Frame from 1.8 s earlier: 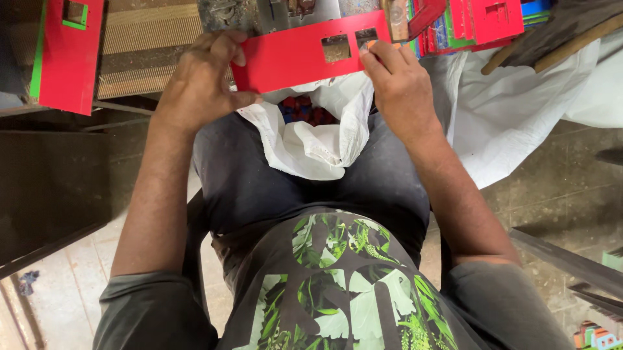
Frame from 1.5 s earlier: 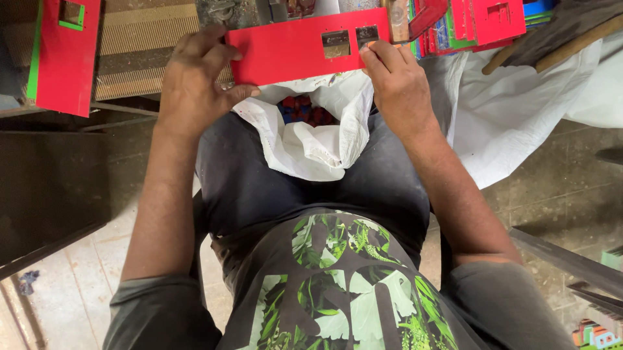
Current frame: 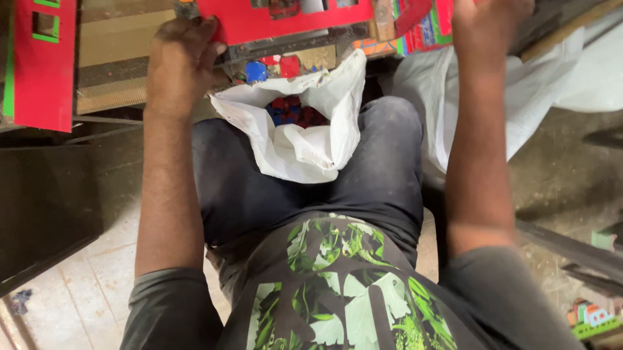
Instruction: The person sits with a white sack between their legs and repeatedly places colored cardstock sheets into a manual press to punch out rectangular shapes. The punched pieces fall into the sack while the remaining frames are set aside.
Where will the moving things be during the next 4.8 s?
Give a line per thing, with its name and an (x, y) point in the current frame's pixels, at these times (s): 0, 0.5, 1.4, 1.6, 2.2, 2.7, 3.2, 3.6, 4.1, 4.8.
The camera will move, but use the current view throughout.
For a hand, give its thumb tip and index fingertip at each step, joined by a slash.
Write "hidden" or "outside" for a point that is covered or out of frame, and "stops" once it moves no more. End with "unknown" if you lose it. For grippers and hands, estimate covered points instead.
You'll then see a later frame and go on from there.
red cardstock sheet with windows: (284, 14) (280, 10) (268, 18) (264, 20) (266, 16) (328, 107) (474, 4) outside outside outside
red cardstock sheet with windows: (44, 58) (44, 58) (44, 58) (44, 58) (44, 58) (44, 58) (36, 45) (117, 92) (284, 57) (279, 44)
left hand: (217, 54)/(211, 24) (218, 50)/(210, 19) (214, 50)/(206, 19) (213, 52)/(204, 22) (214, 49)/(203, 19) (147, 93)/(113, 72) (69, 117)/(16, 102) (113, 163)/(50, 121) (243, 100)/(224, 45) (227, 93)/(210, 59)

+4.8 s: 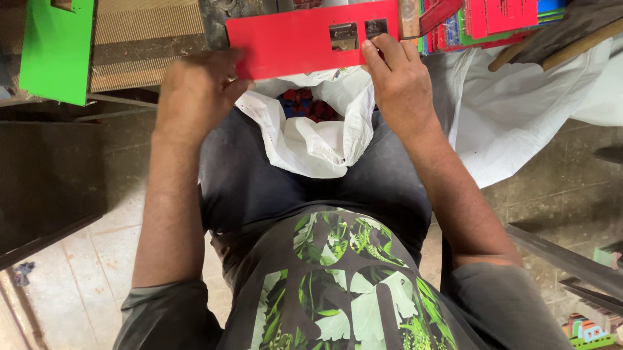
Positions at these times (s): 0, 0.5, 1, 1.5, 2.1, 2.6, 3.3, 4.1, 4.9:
red cardstock sheet with windows: (311, 41) (312, 33) (308, 3) outside outside (314, 2) (307, 1) (512, 55) (513, 17)
green cardstock sheet with windows: (57, 45) (57, 45) (57, 45) (57, 45) (57, 45) (57, 45) (57, 45) (71, 18) (278, 80)
left hand: (252, 85)/(239, 49) (250, 70)/(242, 48) (248, 29)/(242, 5) (245, 33)/(241, 6) (249, 28)/outside (244, 28)/(236, 5) (251, 21)/(245, 12) (94, 85)/(47, 68) (229, 126)/(211, 78)
right hand: (364, 68)/(365, 42) (368, 59)/(366, 37) (377, 20)/(374, 4) (316, 162)/(322, 138) (354, 191)/(356, 149) (380, 101)/(399, 104) (371, 8)/outside (483, 120)/(499, 101) (347, 120)/(343, 93)

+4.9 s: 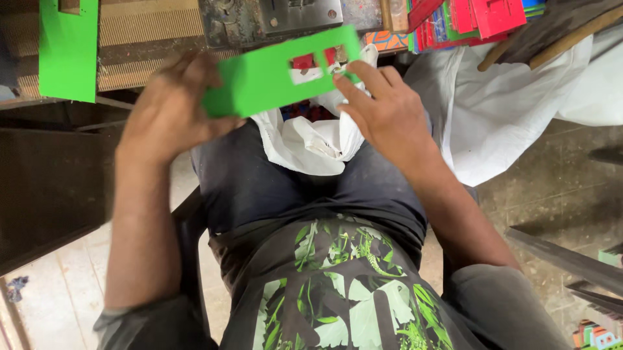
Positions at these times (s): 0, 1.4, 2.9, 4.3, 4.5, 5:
green cardstock sheet with windows: (280, 73) (309, 38) (312, 0) (289, 11) (287, 12) (296, 12)
left hand: (233, 119)/(216, 71) (256, 77)/(242, 44) (248, 38)/(236, 4) (245, 39)/(232, 10) (245, 40)/(231, 10) (250, 44)/(237, 16)
right hand: (348, 111)/(344, 84) (376, 58)/(366, 45) (316, 172)/(308, 163) (352, 29)/(343, 14) (353, 29)/(344, 15) (355, 37)/(344, 23)

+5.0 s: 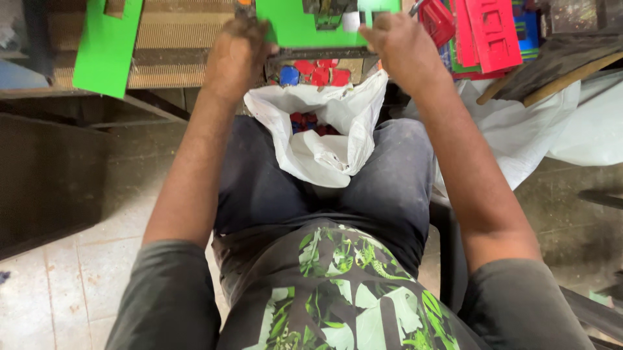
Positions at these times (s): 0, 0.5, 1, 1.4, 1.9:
green cardstock sheet with windows: (321, 21) (507, 61) (489, 26) (507, 28) (507, 28)
green cardstock sheet with windows: (107, 45) (113, 30) (108, 44) (309, 74) (336, 55)
left hand: (276, 49)/(267, 23) (142, 81)/(95, 63) (118, 114)/(83, 99) (265, 116)/(249, 77) (294, 88)/(281, 56)
right hand: (373, 46)/(363, 34) (500, 144)/(508, 126) (486, 34)/(494, 25) (361, 111)/(355, 84) (379, 75)/(373, 59)

